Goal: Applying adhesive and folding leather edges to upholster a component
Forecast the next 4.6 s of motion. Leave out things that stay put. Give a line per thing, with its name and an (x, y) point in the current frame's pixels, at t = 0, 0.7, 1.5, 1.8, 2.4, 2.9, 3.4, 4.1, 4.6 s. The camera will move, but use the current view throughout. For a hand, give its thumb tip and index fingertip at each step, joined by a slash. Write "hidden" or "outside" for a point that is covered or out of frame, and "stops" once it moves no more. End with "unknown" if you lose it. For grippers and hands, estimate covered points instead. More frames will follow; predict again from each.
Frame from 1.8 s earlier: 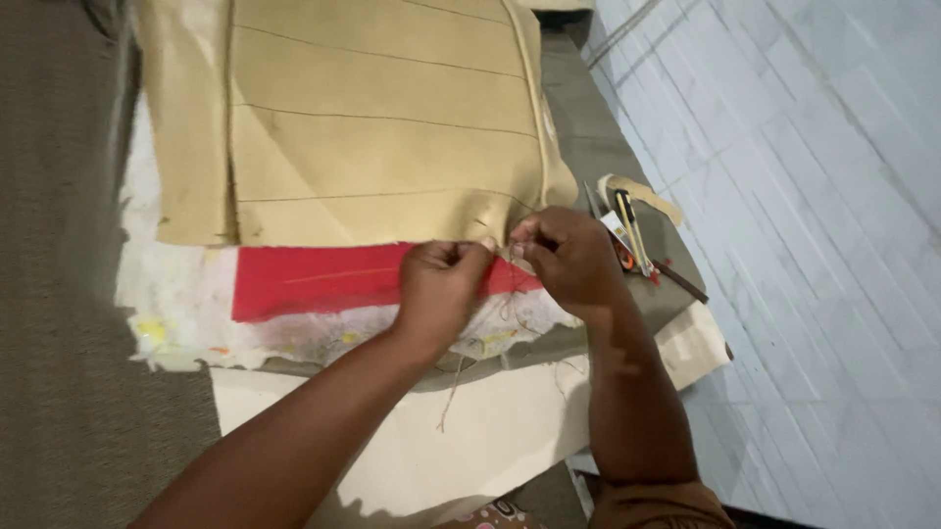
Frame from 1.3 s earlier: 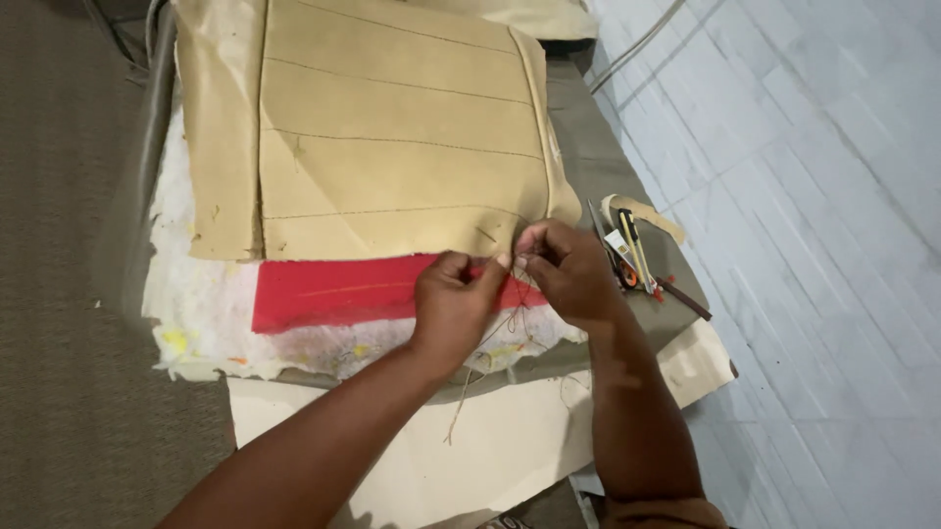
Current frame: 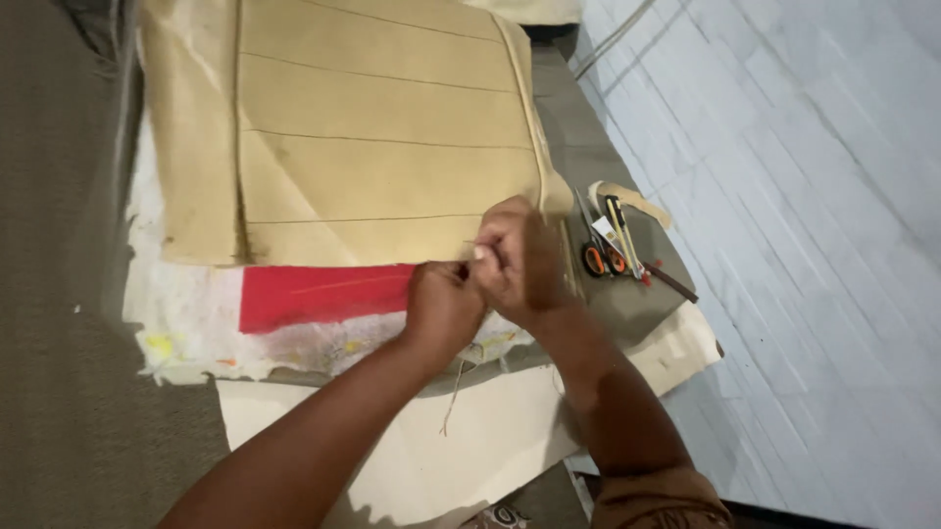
sewing needle with brown thread: (472, 245) (468, 228) (506, 390) (517, 326) (469, 334) (497, 321) (503, 253) (525, 246) (476, 253)
left hand: (485, 272)/(482, 293) (479, 276)/(480, 298) (493, 261)/(475, 310) (489, 283)/(491, 298) (461, 256)/(469, 282) (487, 271)/(480, 287) (485, 262)/(481, 294) (479, 269)/(481, 288) (454, 260)/(468, 275)
right hand: (477, 247)/(482, 241) (467, 230)/(471, 217) (528, 364)/(522, 361) (504, 338)/(509, 339) (456, 332)/(453, 335) (525, 325)/(492, 312) (534, 270)/(519, 259) (561, 263)/(545, 251) (523, 263)/(500, 263)

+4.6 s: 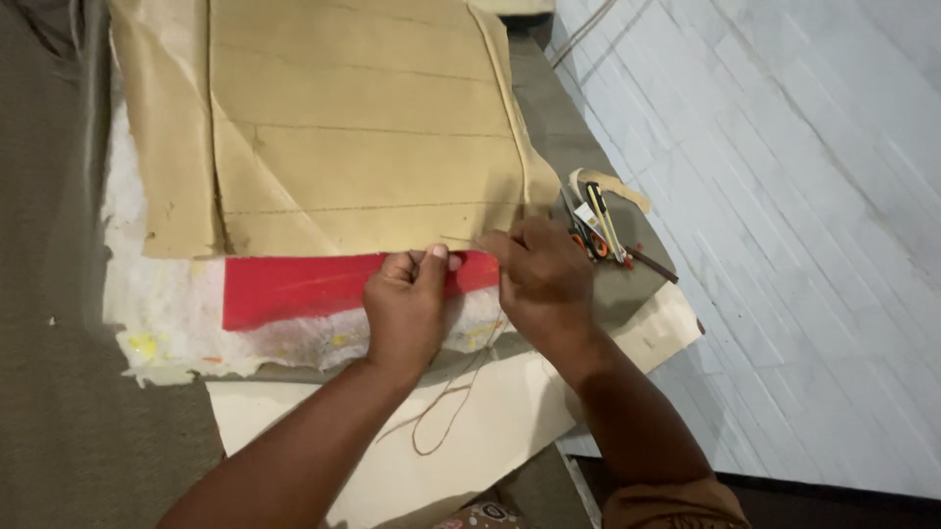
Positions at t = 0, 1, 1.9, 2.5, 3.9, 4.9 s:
sewing needle with brown thread: (460, 240) (453, 235) (325, 333) (409, 256) (433, 242) (414, 247)
left hand: (439, 248)/(453, 261) (410, 236)/(434, 254) (408, 253)/(396, 297) (398, 246)/(410, 286) (415, 251)/(422, 266) (410, 255)/(415, 271)
right hand: (507, 248)/(484, 248) (460, 231)/(455, 225) (334, 348)/(328, 349) (400, 261)/(425, 252) (456, 243)/(452, 239) (427, 241)/(424, 243)

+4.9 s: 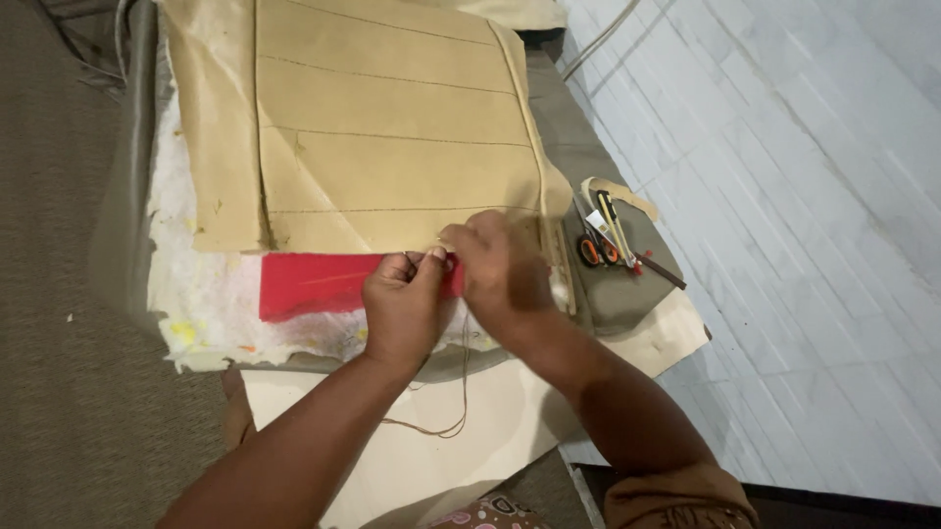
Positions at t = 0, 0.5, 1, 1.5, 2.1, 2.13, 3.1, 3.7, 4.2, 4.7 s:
sewing needle with brown thread: (443, 244) (446, 238) (452, 237) (440, 233) (437, 232) (435, 233) (387, 241) (383, 437) (438, 243) (425, 338)
left hand: (436, 252)/(440, 267) (402, 236)/(427, 257) (400, 236)/(406, 250) (397, 233)/(418, 255) (401, 237)/(405, 255) (406, 239)/(407, 252) (409, 253)/(414, 253) (404, 245)/(405, 285) (381, 233)/(398, 257) (381, 234)/(400, 260)
right hand: (455, 239)/(452, 240) (473, 233)/(456, 234) (477, 233)/(461, 236) (454, 233)/(443, 232) (448, 230)/(444, 223) (446, 231)/(444, 223) (367, 266)/(382, 219) (390, 441)/(391, 450) (440, 247)/(433, 235) (421, 331)/(426, 333)

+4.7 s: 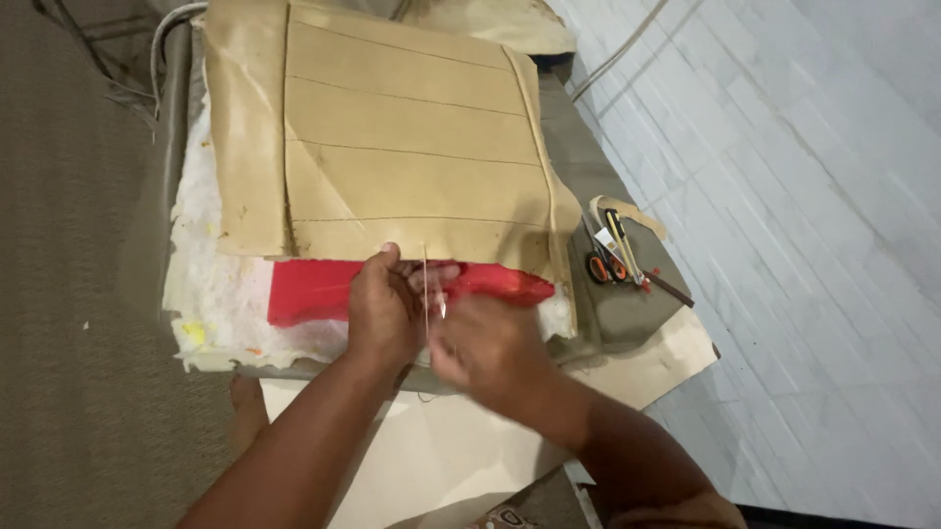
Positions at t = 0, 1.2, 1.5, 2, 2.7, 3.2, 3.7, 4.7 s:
sewing needle with brown thread: (437, 345) (458, 247) (451, 249) (436, 254) (436, 244) (432, 243) (426, 244) (411, 252)
left hand: (396, 244)/(414, 269) (420, 259)/(425, 267) (419, 261)/(426, 266) (420, 261)/(426, 271) (381, 242)/(389, 259) (371, 248)/(384, 260) (372, 246)/(383, 259) (379, 248)/(388, 263)
right hand: (433, 338)/(438, 340) (487, 245)/(478, 254) (489, 249)/(476, 258) (465, 253)/(448, 261) (449, 236)/(438, 242) (448, 235)/(442, 239) (447, 244)/(436, 250) (425, 240)/(415, 240)

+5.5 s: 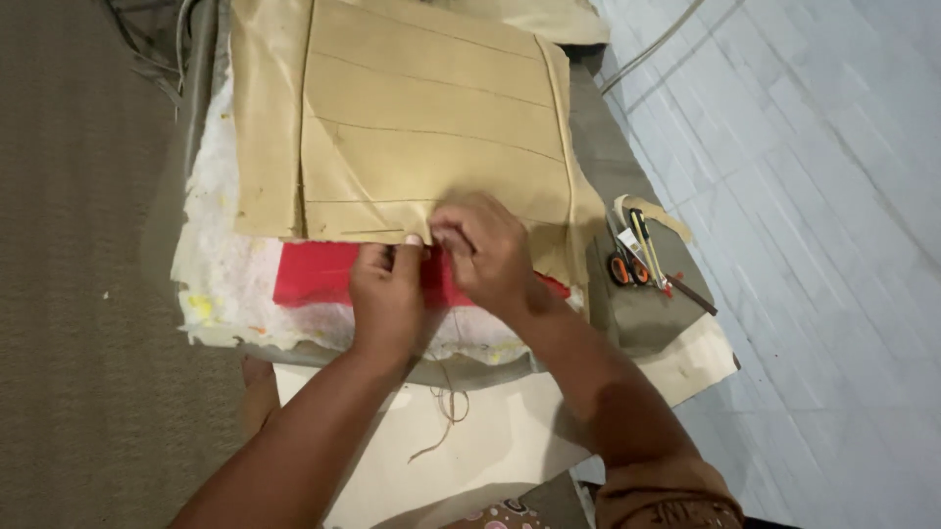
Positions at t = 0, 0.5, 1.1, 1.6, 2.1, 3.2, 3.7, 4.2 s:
sewing needle with brown thread: (376, 231) (353, 224) (365, 219) (344, 239) (382, 240) (475, 439) (407, 258) (457, 439)
left hand: (416, 246)/(420, 253) (404, 245)/(413, 253) (414, 249)/(423, 255) (425, 252)/(424, 254) (413, 244)/(426, 264) (387, 231)/(399, 239) (387, 232)/(411, 236) (379, 225)/(405, 233)
right hand: (434, 228)/(428, 224) (383, 220)/(399, 223) (356, 230)/(355, 197) (373, 224)/(372, 233) (386, 235)/(384, 226) (494, 439)/(497, 444) (389, 260)/(410, 249) (451, 448)/(462, 427)

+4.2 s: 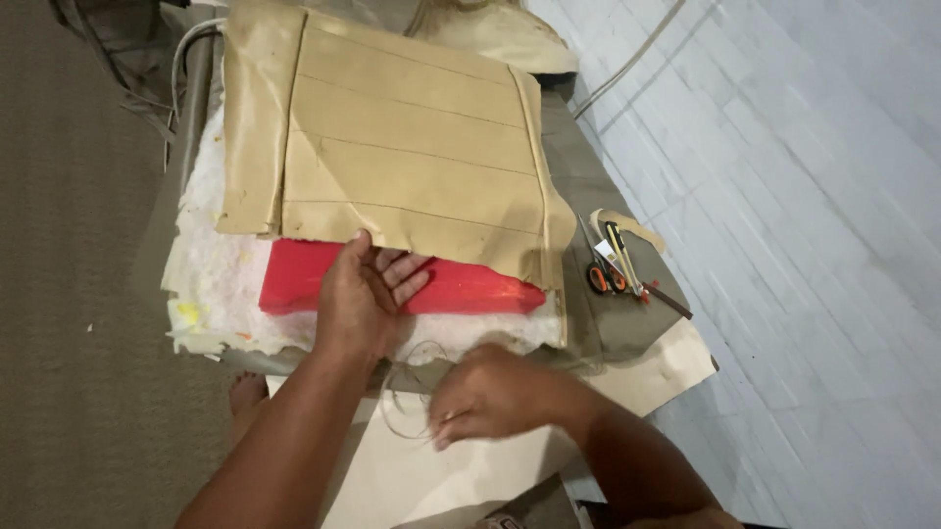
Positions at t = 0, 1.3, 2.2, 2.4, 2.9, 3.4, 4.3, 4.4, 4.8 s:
sewing needle with brown thread: (435, 433) (511, 269) (502, 261) (493, 260) (467, 250) (467, 272) (469, 372) (487, 256) (484, 284)
left hand: (359, 232)/(384, 240) (489, 274)/(482, 297) (482, 256)/(486, 289) (480, 253)/(493, 278) (479, 262)/(485, 275) (476, 285)/(480, 282) (461, 253)/(460, 300) (462, 252)/(463, 298) (460, 252)/(454, 298)
right hand: (429, 441)/(440, 423) (536, 283)/(525, 273) (511, 265)/(503, 259) (503, 262)/(497, 251) (510, 250)/(507, 240) (468, 281)/(455, 279) (491, 373)/(474, 373) (487, 291)/(496, 283) (483, 292)/(485, 300)

